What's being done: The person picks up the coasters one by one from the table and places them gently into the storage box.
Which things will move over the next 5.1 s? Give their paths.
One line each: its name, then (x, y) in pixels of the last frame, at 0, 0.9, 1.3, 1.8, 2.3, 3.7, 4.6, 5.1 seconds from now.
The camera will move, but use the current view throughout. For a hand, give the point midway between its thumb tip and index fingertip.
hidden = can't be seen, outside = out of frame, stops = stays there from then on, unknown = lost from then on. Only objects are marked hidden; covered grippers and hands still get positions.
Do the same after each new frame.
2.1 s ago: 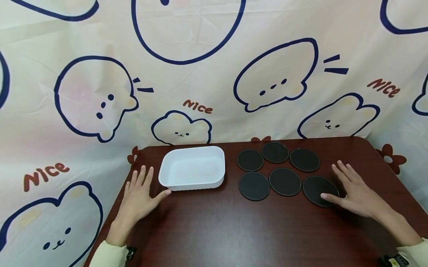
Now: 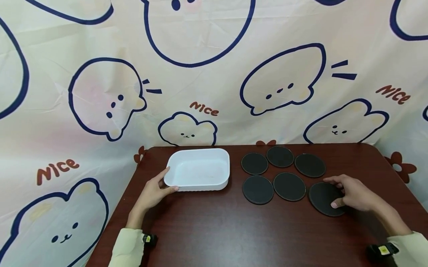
black round coaster: (327, 199) (328, 202) (322, 196) (320, 191) (315, 184) (290, 170) (269, 167) (253, 166)
right hand: (322, 192) (326, 192) (324, 187) (322, 184) (319, 177) (295, 165) (275, 162) (260, 160)

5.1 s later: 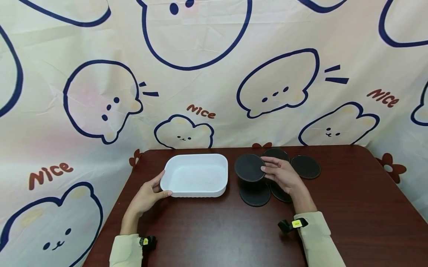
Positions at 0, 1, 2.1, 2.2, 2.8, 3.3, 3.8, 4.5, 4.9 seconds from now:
black round coaster: (250, 168) (220, 169) (209, 171) (209, 171) (208, 173) (208, 175) (210, 176) (210, 181) (210, 181)
right hand: (257, 162) (226, 163) (213, 163) (213, 163) (211, 164) (211, 166) (210, 166) (248, 160) (266, 164)

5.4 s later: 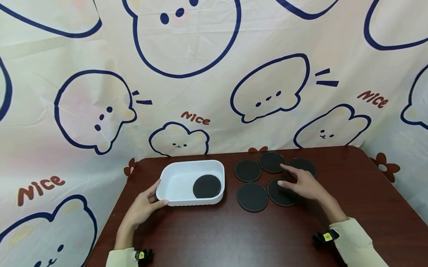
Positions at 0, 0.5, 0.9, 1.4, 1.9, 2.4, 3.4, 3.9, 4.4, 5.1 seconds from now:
black round coaster: (284, 192) (284, 192) (284, 192) (283, 191) (285, 187) (287, 187) (285, 183) (285, 173) (280, 168) (272, 168)
right hand: (275, 174) (276, 182) (276, 183) (276, 187) (281, 180) (286, 179) (289, 176) (293, 168) (288, 165) (281, 164)

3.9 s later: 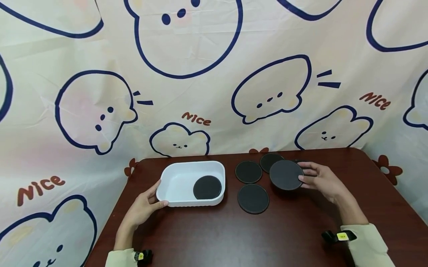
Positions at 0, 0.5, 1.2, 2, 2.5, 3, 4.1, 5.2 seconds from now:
black round coaster: (286, 175) (281, 169) (273, 170) (263, 168) (256, 168) (243, 169) (221, 174) (210, 174)
right hand: (294, 170) (289, 167) (282, 166) (271, 164) (265, 163) (252, 165) (228, 167) (216, 168)

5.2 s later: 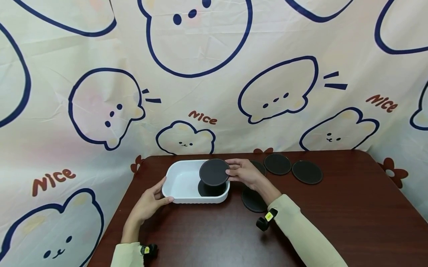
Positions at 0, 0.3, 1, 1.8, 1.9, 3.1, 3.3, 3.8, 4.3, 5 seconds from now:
black round coaster: (215, 172) (212, 173) (209, 176) (210, 180) (211, 179) (213, 185) stops
right hand: (221, 166) (218, 167) (215, 168) (214, 171) (214, 172) (245, 170) (252, 172) (259, 175) (259, 181) (257, 189)

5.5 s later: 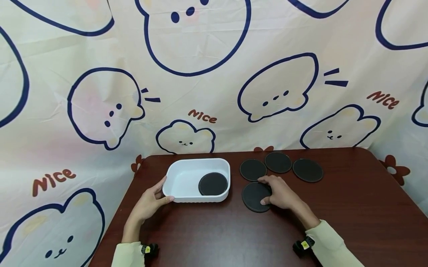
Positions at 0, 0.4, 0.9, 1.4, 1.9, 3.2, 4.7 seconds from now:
black round coaster: (257, 197) (258, 195) (262, 193) (266, 185) (267, 174) (259, 170) (239, 168)
right hand: (255, 191) (257, 190) (264, 185) (271, 178) (274, 170) (267, 166) (246, 165)

